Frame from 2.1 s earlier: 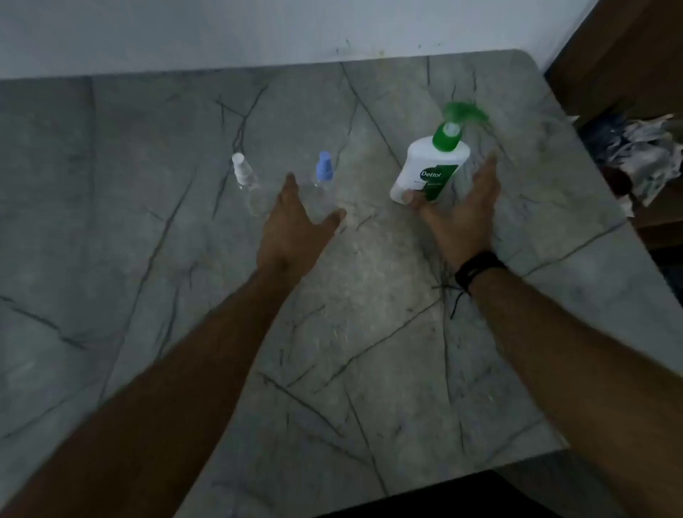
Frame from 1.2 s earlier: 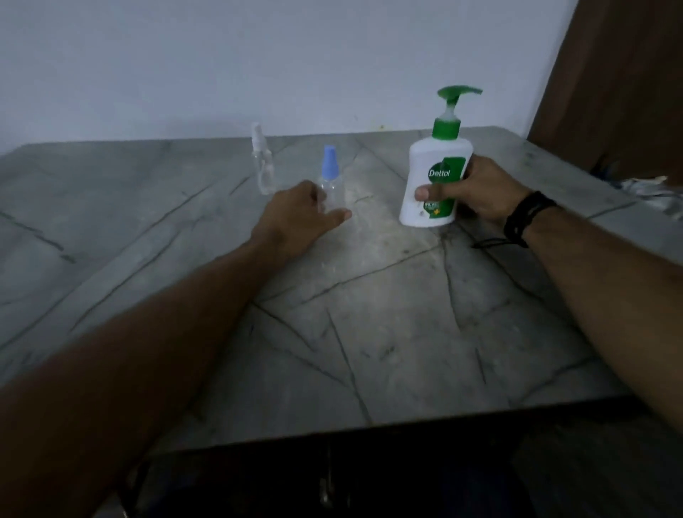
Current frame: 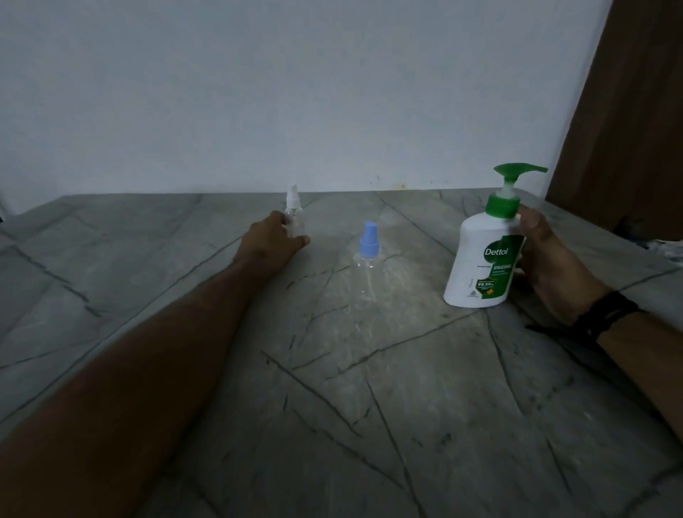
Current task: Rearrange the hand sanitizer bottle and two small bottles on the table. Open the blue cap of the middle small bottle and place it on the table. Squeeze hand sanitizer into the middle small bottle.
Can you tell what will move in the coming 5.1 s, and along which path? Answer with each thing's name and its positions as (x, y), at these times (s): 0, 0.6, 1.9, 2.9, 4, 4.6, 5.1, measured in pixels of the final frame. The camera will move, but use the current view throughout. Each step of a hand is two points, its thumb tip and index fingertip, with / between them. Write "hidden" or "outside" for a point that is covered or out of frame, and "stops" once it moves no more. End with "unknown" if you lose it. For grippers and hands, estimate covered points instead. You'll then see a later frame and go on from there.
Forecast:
small clear bottle with threaded neck: (368, 279) (368, 279) (367, 257) stops
blue spray cap: (369, 239) (369, 239) (366, 222) (356, 194) (352, 269) stops
small clear spray bottle with white cap: (295, 216) (254, 254) stops
left hand: (312, 238)/(286, 224) (277, 287)/(251, 267) (365, 233)/(367, 226) (363, 206)/(352, 191) (373, 280)/(358, 246) (382, 274)/(365, 255) (389, 269)/(363, 251)
right hand: (528, 211)/(494, 205) (558, 193)/(540, 192) (343, 265)/(360, 248) (340, 266)/(359, 243) (349, 264)/(365, 234) (347, 286)/(371, 184) (445, 237)/(534, 144)

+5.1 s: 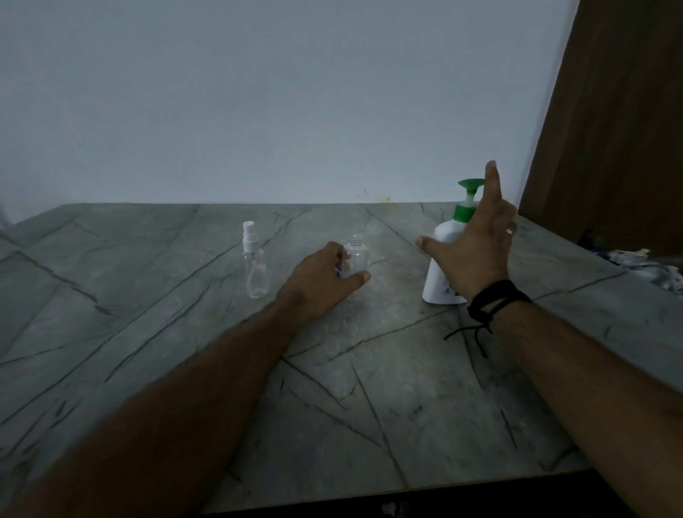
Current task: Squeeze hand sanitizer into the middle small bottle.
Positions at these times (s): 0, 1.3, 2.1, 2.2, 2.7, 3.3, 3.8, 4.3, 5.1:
white Dettol bottle with green pump: (447, 256) (409, 265) (412, 268) (412, 270) stops
left hand: (372, 271)/(349, 256) (349, 226)/(360, 199) (373, 263)/(347, 236) (370, 261)/(352, 244) (371, 262)/(357, 247) stops
right hand: (420, 243)/(490, 167) (375, 267)/(367, 189) (381, 270)/(361, 211) (382, 272)/(361, 214) (378, 271)/(364, 225) (384, 281)/(360, 223) (380, 277)/(365, 224) stops

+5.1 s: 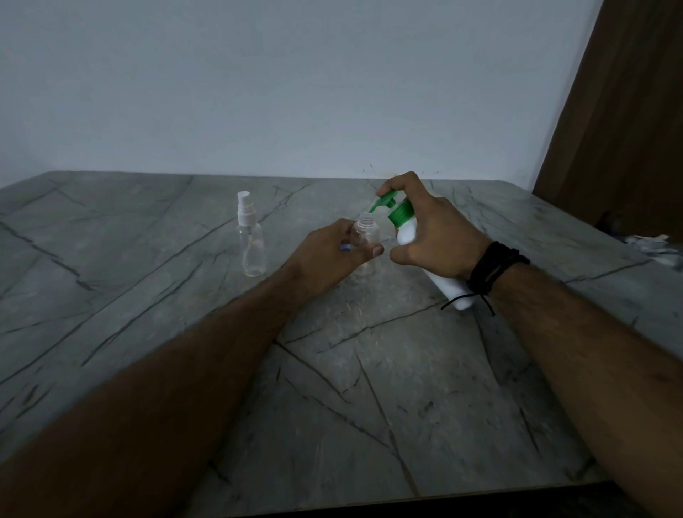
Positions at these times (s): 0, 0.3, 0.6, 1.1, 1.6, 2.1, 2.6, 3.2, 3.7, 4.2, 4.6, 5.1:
left hand: (380, 243)/(362, 228) (380, 243)/(363, 228) (379, 244)/(363, 228) (379, 244)/(361, 228) (379, 244)/(361, 228) (378, 244)/(362, 227) (379, 244)/(362, 228) (378, 243)/(363, 230) (379, 244)/(364, 232) (380, 244)/(363, 229) (379, 244)/(363, 228) (380, 243)/(365, 210)

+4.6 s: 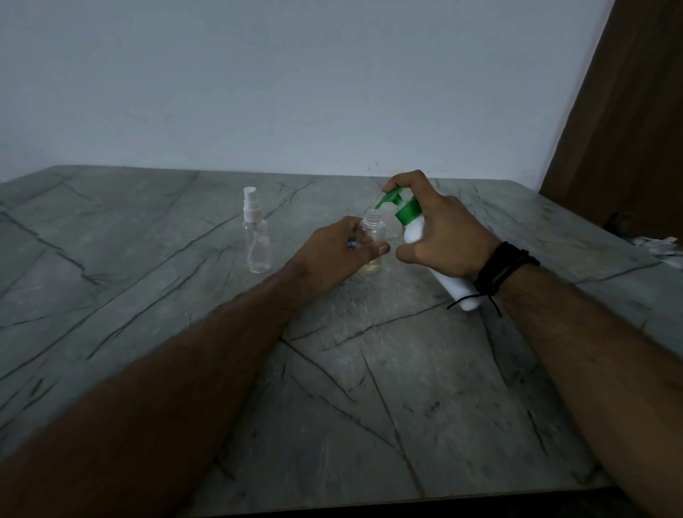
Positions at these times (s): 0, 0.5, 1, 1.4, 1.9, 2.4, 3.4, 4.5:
left hand: (385, 242)/(369, 226) (386, 240)/(371, 207) stops

